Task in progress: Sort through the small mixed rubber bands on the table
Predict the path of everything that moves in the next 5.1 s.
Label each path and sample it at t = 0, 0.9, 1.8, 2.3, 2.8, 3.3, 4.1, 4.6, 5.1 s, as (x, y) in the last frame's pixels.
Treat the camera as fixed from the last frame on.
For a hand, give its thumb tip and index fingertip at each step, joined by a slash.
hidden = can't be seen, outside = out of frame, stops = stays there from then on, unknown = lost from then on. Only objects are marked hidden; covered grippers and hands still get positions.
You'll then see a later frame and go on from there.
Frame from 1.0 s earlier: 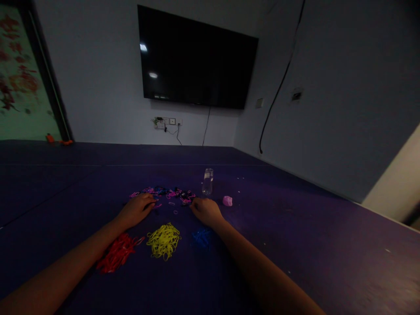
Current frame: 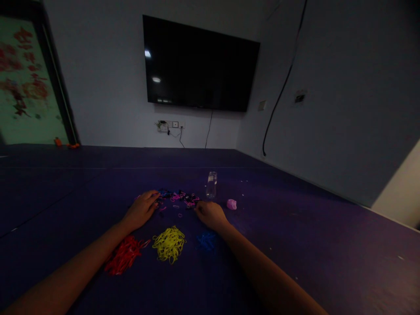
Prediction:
left hand: (157, 203)/(163, 197) (148, 197)/(154, 197) (156, 201)/(162, 195) (159, 205)/(163, 202) (158, 205)/(164, 204) (157, 204)/(164, 204) (154, 201)/(156, 202) (150, 197)/(151, 197) (151, 197)/(150, 196)

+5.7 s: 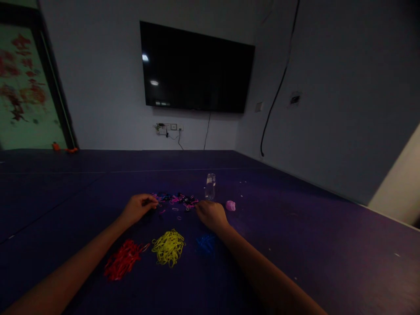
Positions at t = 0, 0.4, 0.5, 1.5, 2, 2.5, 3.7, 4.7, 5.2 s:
pile of mixed pink, blue and black rubber bands: (170, 200) (170, 200) (170, 200) (170, 200) (170, 200) (170, 200) (163, 199) stops
small blue rubber band: hidden (176, 214) (179, 213) (178, 215) (181, 216) (202, 238) hidden hidden hidden
left hand: (157, 204)/(157, 204) (174, 214)/(174, 215) (176, 216)/(176, 217) (178, 216)/(176, 214) (179, 216)/(177, 213) (163, 193)/(162, 193) (146, 203)/(152, 202) (146, 203)/(152, 202) (144, 200)/(148, 200)
right hand: (197, 207)/(198, 210) (184, 220)/(184, 202) (181, 225)/(180, 205) (181, 219)/(174, 219) (185, 216)/(180, 218) (201, 239)/(203, 237) (189, 196)/(194, 208) (186, 200)/(188, 204) (187, 200)/(189, 203)

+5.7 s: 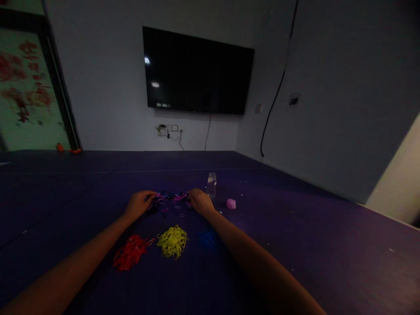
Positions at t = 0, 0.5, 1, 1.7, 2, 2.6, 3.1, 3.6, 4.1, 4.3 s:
left hand: (155, 196)/(158, 197) (163, 200)/(167, 199) (166, 203)/(171, 202) (167, 205)/(171, 201) (169, 205)/(171, 200) (169, 204)/(171, 202) stops
right hand: (190, 197)/(186, 195) (186, 198)/(181, 195) (177, 203)/(174, 197) (180, 203)/(180, 204) (179, 205)/(176, 197) (179, 204)/(178, 204) (177, 206)/(176, 197) stops

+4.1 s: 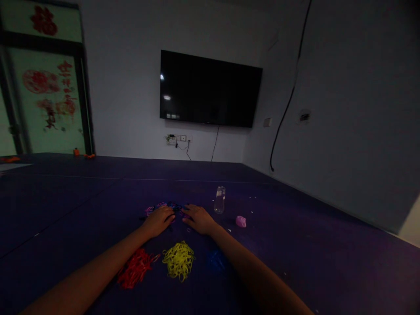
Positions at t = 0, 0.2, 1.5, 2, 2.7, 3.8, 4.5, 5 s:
right hand: (182, 221)/(181, 211) (183, 220)/(182, 212) (182, 221)/(180, 214) (182, 220)/(180, 215) (181, 222)/(179, 213) (183, 219)/(186, 221) (188, 213)/(186, 216) (186, 216)/(188, 219)

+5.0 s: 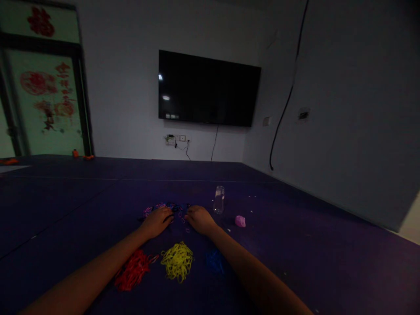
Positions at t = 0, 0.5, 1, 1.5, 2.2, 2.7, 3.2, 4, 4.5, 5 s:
left hand: (173, 218)/(175, 218) (172, 217)/(174, 217) (173, 218)/(175, 216) (171, 216)/(173, 218) (170, 216)/(173, 216) (170, 216)/(172, 217) (170, 216)/(172, 218) (170, 216)/(172, 214) (168, 215)/(169, 210) (173, 217)/(174, 212)

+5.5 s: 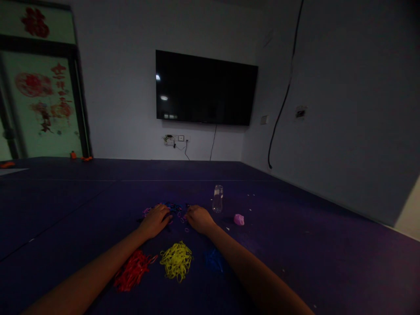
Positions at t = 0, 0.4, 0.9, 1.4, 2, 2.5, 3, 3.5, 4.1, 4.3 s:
left hand: (172, 216)/(171, 217) (171, 217)/(172, 215) (171, 216)/(171, 218) (170, 216)/(172, 216) (170, 216)/(172, 215) (171, 216)/(172, 217) (170, 216)/(174, 215) (170, 218)/(178, 215) (172, 220)/(181, 220) (172, 220)/(182, 219)
right hand: (185, 217)/(187, 219) (186, 217)/(187, 219) (185, 217)/(187, 219) (186, 217)/(187, 219) (185, 217)/(187, 219) (185, 217)/(187, 218) (185, 216)/(187, 218) (184, 217)/(182, 215) (180, 221)/(178, 218) (180, 221)/(178, 217)

